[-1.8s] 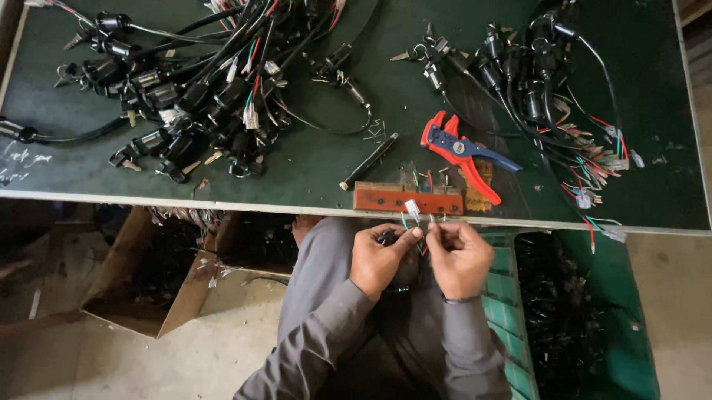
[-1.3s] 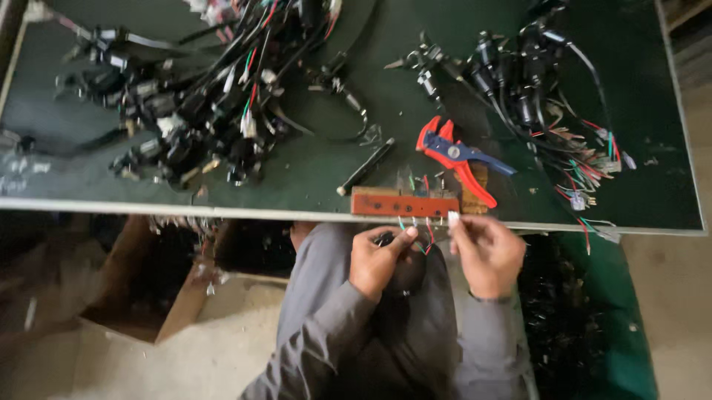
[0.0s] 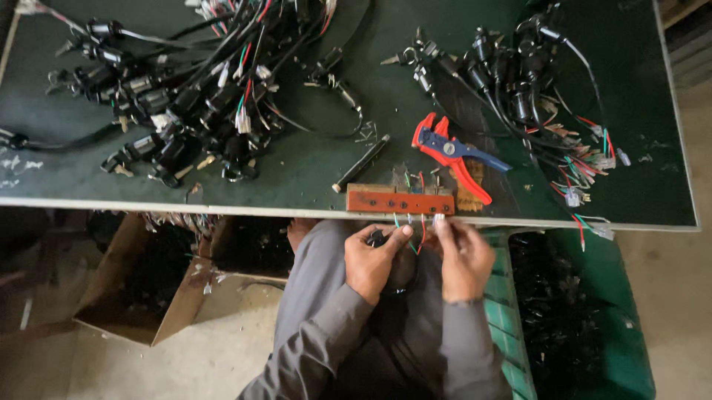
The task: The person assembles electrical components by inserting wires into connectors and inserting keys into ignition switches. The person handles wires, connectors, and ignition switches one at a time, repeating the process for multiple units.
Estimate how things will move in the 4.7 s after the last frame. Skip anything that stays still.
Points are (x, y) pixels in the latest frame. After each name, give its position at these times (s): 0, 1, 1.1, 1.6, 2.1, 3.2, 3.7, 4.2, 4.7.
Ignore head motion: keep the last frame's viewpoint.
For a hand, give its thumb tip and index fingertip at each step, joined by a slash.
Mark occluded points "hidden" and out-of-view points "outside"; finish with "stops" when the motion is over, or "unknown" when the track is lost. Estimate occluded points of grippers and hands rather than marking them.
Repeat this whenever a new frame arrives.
black ignition switch with cable and keys: (377, 238) (443, 322) (437, 307) (425, 304) (414, 298) (408, 293) (412, 294) (417, 302) (416, 301)
left hand: (406, 231)/(400, 238) (426, 350)/(457, 312) (426, 337)/(446, 297) (429, 329)/(430, 292) (415, 323)/(416, 291) (412, 312)/(410, 281) (413, 315)/(413, 285) (416, 324)/(416, 293) (416, 326)/(417, 292)
right hand: (440, 228)/(438, 227) (425, 223)/(410, 228) (449, 228)/(424, 238) (443, 253)/(439, 248) (423, 234)/(418, 248) (419, 233)/(416, 241) (419, 230)/(414, 237) (420, 229)/(414, 235) (411, 230)/(410, 234)

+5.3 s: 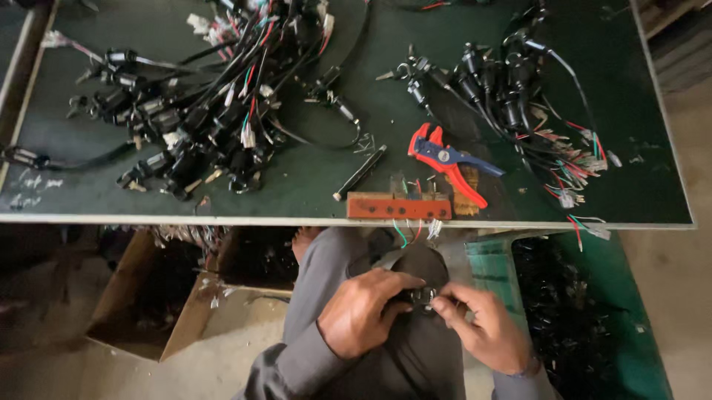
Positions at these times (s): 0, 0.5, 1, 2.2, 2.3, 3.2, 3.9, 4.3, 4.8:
black ignition switch with cable and keys: (418, 297) (422, 301) (426, 302) (429, 318) (429, 321) (426, 319) (426, 318) (426, 318) (421, 313)
left hand: (405, 310)/(419, 283) (405, 315)/(427, 287) (404, 317)/(426, 289) (420, 334)/(434, 302) (420, 337)/(433, 306) (420, 335)/(431, 302) (420, 334)/(434, 302) (420, 335)/(429, 303) (408, 329)/(426, 299)
right hand: (441, 307)/(442, 312) (435, 304)/(436, 303) (431, 310)/(435, 303) (420, 236)/(415, 235) (420, 233)/(418, 233) (432, 233)/(428, 236) (431, 233)/(427, 237) (424, 232)/(423, 236) (446, 314)/(448, 326)

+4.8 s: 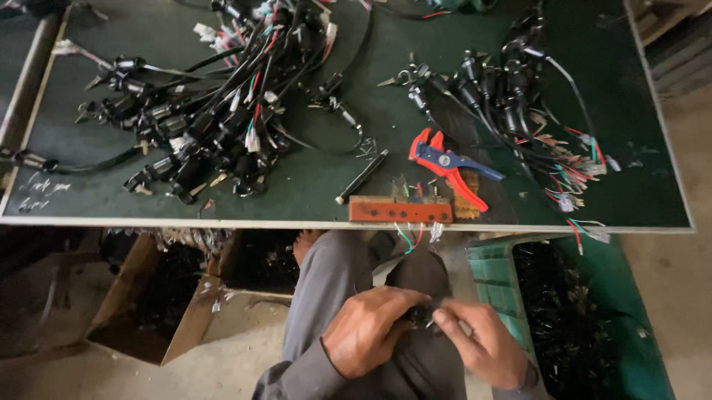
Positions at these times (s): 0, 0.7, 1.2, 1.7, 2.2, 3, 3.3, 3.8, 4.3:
black ignition switch with cable and keys: (418, 314) (424, 340) (238, 331) (199, 331) hidden hidden hidden hidden hidden
black ignition switch with cable and keys: hidden hidden hidden hidden hidden (235, 174) (401, 384) (390, 306) (371, 307)
left hand: (406, 330)/(423, 300) (401, 368)/(428, 326) (257, 336)/(239, 311) (211, 333)/(199, 317) (150, 148)/(166, 160) (286, 169)/(279, 154) (378, 390)/(400, 372) (417, 320)/(409, 304) (406, 310)/(407, 297)
right hand: (443, 316)/(446, 327) (440, 336)/(444, 358) (426, 370)/(448, 372) (407, 350)/(413, 344) (359, 352)/(363, 347) (415, 311)/(414, 303) (532, 290)/(493, 292) (417, 321)/(404, 320) (418, 324)/(414, 309)

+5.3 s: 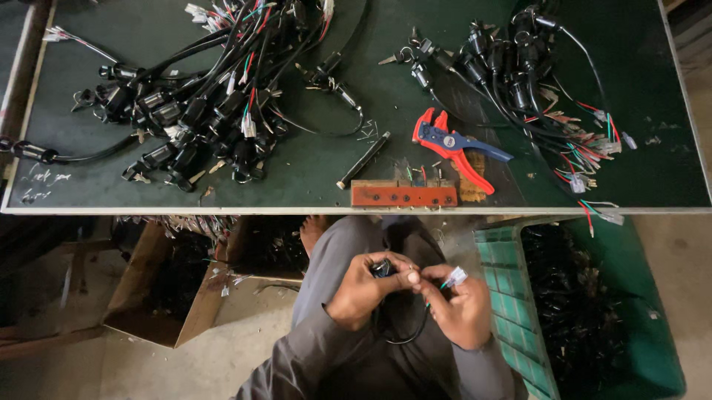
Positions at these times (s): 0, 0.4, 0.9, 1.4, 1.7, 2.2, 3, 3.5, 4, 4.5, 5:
black ignition switch with cable and keys: (382, 270) (371, 233) (373, 227) (397, 224) (400, 223) (384, 227) (388, 232) (385, 227) (386, 228) (383, 231) (414, 285)
left hand: (413, 278)/(411, 274) (400, 228)/(397, 228) (398, 218)/(397, 217) (426, 218)/(417, 207) (426, 210)/(422, 204) (398, 211)/(394, 209) (412, 219)/(415, 232) (409, 217)/(413, 229) (410, 215)/(412, 230) (408, 216)/(406, 222) (431, 307)/(430, 273)
right hand: (420, 282)/(421, 280) (413, 224)/(418, 227) (420, 225)/(423, 217) (431, 225)/(432, 214) (431, 223)/(432, 215) (435, 209)/(440, 205) (431, 214)/(435, 218) (435, 215)/(437, 228) (435, 220)/(429, 225) (421, 226)/(417, 220) (453, 258)/(434, 264)

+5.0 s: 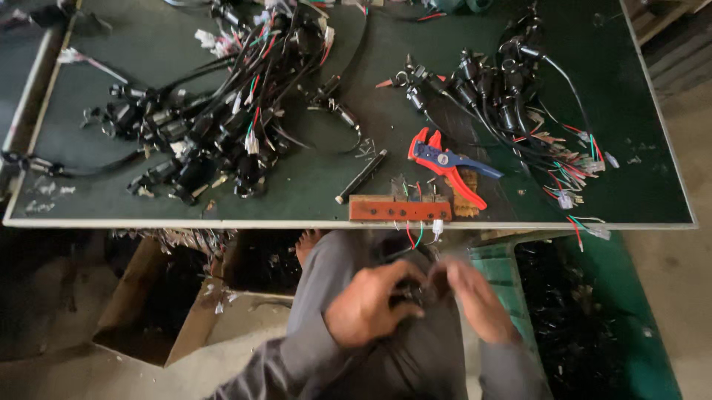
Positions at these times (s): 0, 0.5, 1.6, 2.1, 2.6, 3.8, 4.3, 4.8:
black ignition switch with cable and keys: (407, 293) (408, 292) (406, 286) (417, 295) (538, 143) hidden hidden hidden
black ignition switch with cable and keys: hidden hidden hidden hidden hidden (364, 290) (373, 310) (304, 309)
left hand: (424, 314)/(423, 281) (413, 315)/(421, 289) (408, 301)/(419, 276) (422, 312)/(428, 281) (344, 318)/(347, 314) (390, 291)/(387, 269) (406, 308)/(404, 298) (327, 321)/(313, 272)
right hand: (445, 268)/(427, 274) (430, 308)/(431, 295) (451, 293)/(452, 283) (435, 305)/(437, 304) (514, 226)/(518, 214) (435, 293)/(422, 295) (426, 311)/(419, 308) (407, 334)/(407, 310)

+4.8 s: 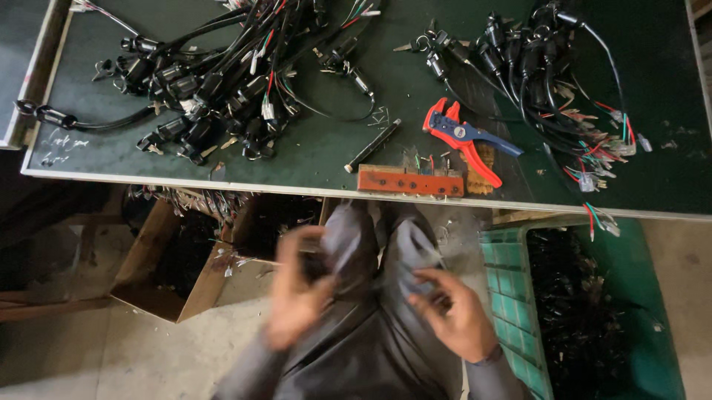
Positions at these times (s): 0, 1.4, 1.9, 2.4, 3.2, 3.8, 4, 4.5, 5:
black ignition switch with cable and keys: hidden hidden hidden (386, 337) (384, 263) (376, 256) (384, 249) (378, 222) (380, 212)
left hand: (334, 280)/(324, 230) (186, 123)/(211, 136) (147, 17)/outside (383, 357)/(393, 310) (418, 267)/(423, 249) (413, 250)/(411, 248) (418, 246)/(418, 245) (402, 210)/(403, 214) (403, 198)/(406, 203)
right hand: (414, 301)/(416, 278) (432, 291)/(430, 281) (430, 298)/(428, 287) (531, 262)/(491, 255) (436, 278)/(428, 275) (426, 270)/(419, 265) (422, 256)/(415, 251) (424, 210)/(427, 219) (421, 194)/(426, 204)

